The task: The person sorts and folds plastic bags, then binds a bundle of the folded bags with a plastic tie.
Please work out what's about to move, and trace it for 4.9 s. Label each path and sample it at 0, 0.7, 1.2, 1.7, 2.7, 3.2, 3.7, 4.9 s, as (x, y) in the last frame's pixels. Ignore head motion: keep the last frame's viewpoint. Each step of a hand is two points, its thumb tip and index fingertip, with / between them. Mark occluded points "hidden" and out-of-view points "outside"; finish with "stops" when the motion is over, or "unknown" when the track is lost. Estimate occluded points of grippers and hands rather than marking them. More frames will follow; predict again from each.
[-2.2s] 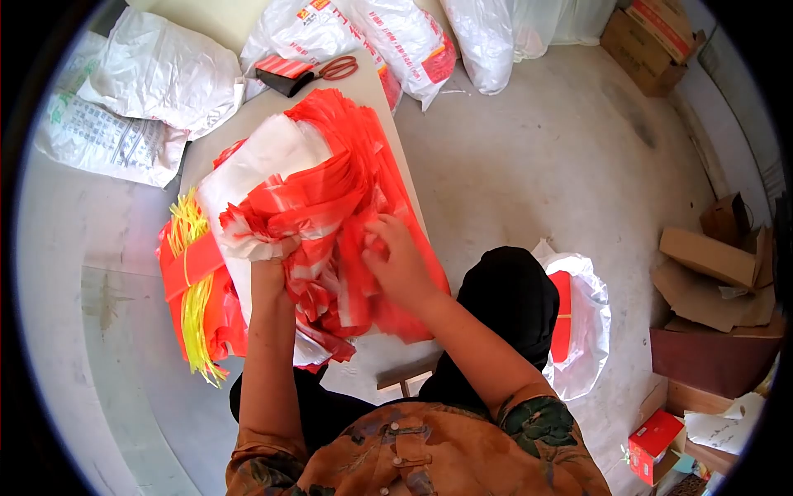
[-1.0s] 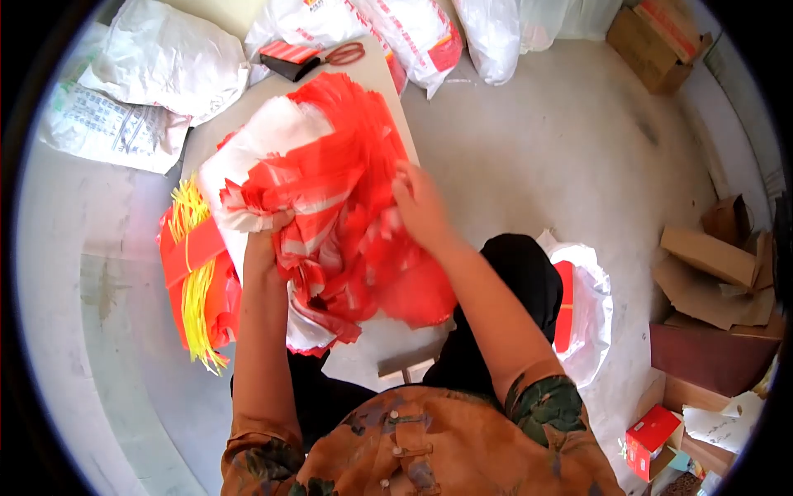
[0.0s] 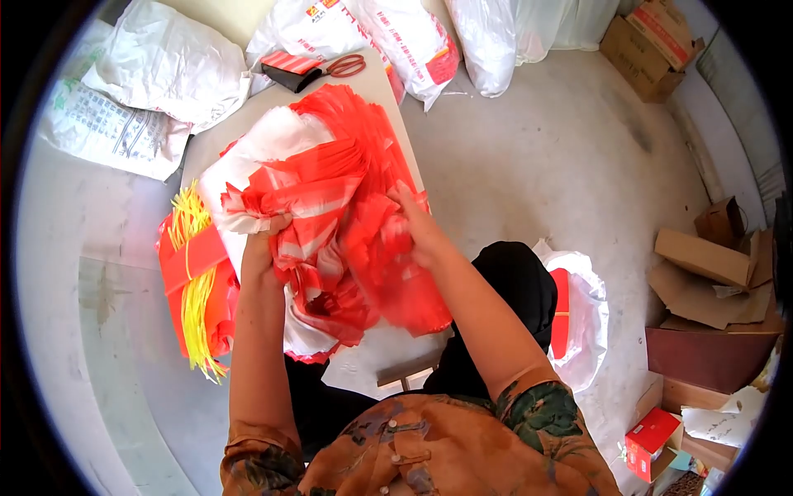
right hand: (397, 185)/(385, 194) (399, 183)/(381, 186) (384, 216)/(379, 207) (402, 230)/(393, 198) (392, 207)/(383, 195) (365, 218)/(371, 185) (362, 237)/(358, 202) (381, 214)/(386, 186)

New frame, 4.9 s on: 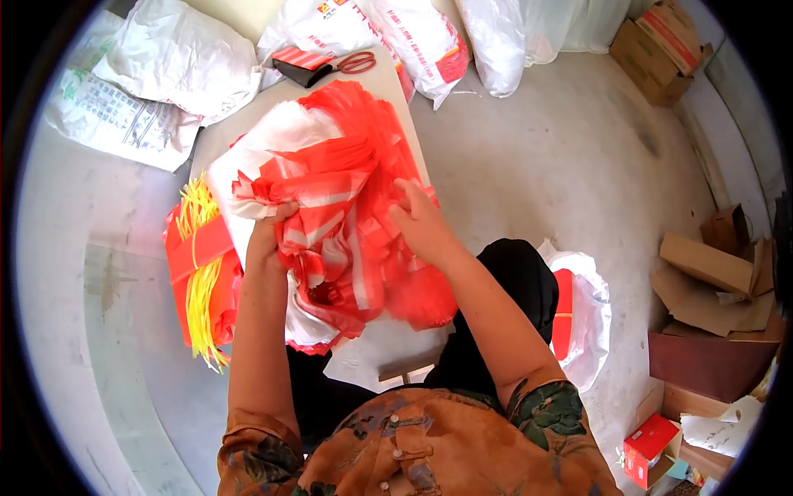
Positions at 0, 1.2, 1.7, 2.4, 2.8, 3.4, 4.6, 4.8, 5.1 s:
left hand: (295, 204)/(291, 189) (295, 203)/(291, 190) (288, 198)/(285, 185) (282, 195)/(279, 181) (280, 192)/(279, 180) (283, 194)/(280, 180) stops
right hand: (389, 208)/(394, 181) (386, 203)/(386, 193) (366, 220)/(371, 222) (352, 234)/(375, 230) (355, 300)/(373, 284) (377, 237)/(372, 215) (381, 196)/(379, 181) (380, 200)/(377, 188) (373, 216)/(373, 200)

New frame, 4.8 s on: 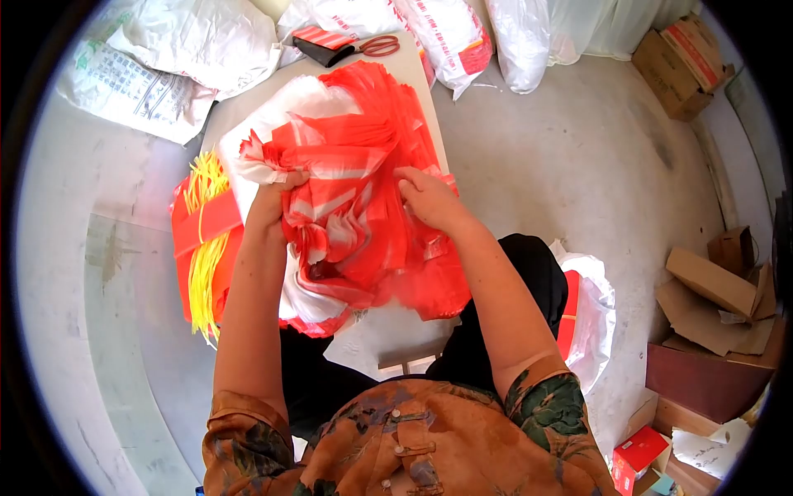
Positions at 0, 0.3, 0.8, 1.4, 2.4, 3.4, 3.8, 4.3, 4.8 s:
right hand: (399, 184)/(396, 172) (391, 200)/(391, 184) (380, 202)/(379, 188) (411, 193)/(383, 198) (367, 233)/(377, 208) (371, 289)/(367, 245) (369, 278)/(360, 233) (368, 292)/(358, 262) (400, 239)/(399, 211)

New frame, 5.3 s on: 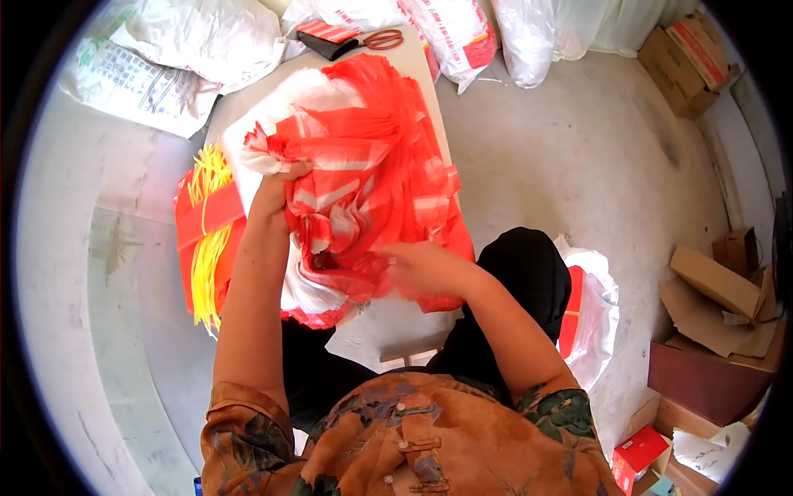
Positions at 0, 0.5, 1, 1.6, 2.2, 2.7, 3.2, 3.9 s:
stack of red and white plastic bags: (349, 182) (349, 183) (349, 183) (344, 193) (334, 195) (342, 189) (367, 179) (360, 180)
left hand: (309, 165)/(308, 149) (309, 164)/(307, 150) (345, 176)/(346, 154) (336, 266)/(346, 232) (275, 262)/(258, 239) (262, 213)/(245, 195) (289, 166)/(271, 145) (225, 294)/(221, 287)
right hand: (394, 269)/(380, 254) (385, 237)/(373, 222) (428, 209)/(426, 204) (457, 196)/(454, 167) (419, 242)/(436, 231) (398, 180)/(403, 135) (408, 167)/(427, 137) (507, 251)/(520, 241)

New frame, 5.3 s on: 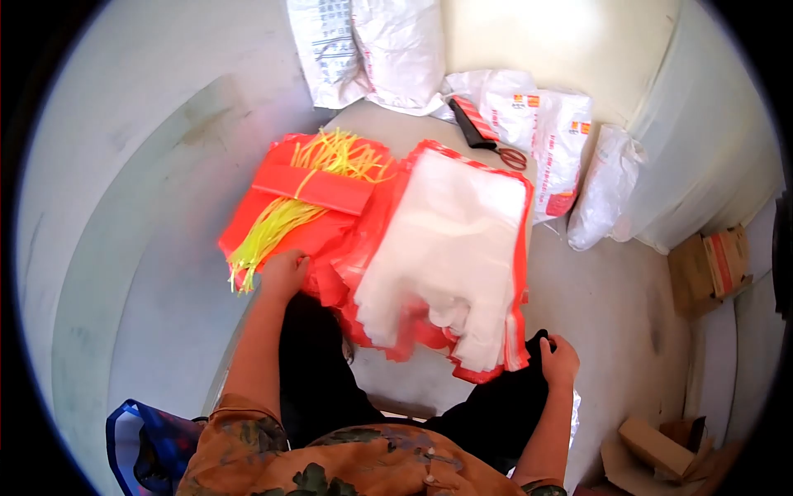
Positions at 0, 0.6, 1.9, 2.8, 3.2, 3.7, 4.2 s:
left hand: (307, 260)/(303, 257) (320, 281)/(319, 267) (325, 254)/(318, 244) (338, 266)/(338, 237) (334, 293)/(337, 262) (338, 306)/(314, 285) (341, 299)/(322, 300)
right hand: (545, 340)/(550, 339) (533, 332)/(539, 330) (527, 328)/(532, 325) (545, 339)/(551, 334) (543, 337)/(548, 333) unknown

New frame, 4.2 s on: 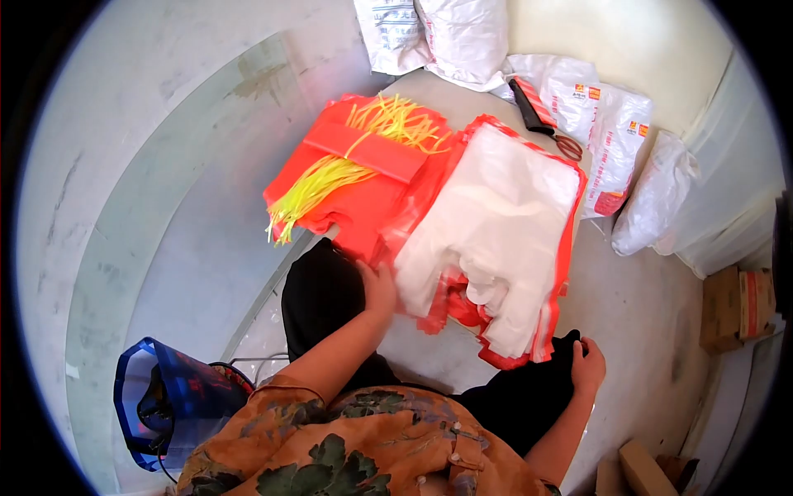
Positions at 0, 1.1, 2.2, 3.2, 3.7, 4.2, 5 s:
left hand: (381, 262)/(360, 261) (351, 250)/(340, 214) (364, 250)/(357, 216) (374, 248)/(372, 216) (368, 248)/(360, 219) stops
right hand: (578, 343)/(584, 340) (575, 338)/(581, 333) (685, 477)/(680, 478) (702, 431)/(698, 421) (711, 415)/(703, 404) (707, 413)/(690, 401) (698, 430)/(696, 424)

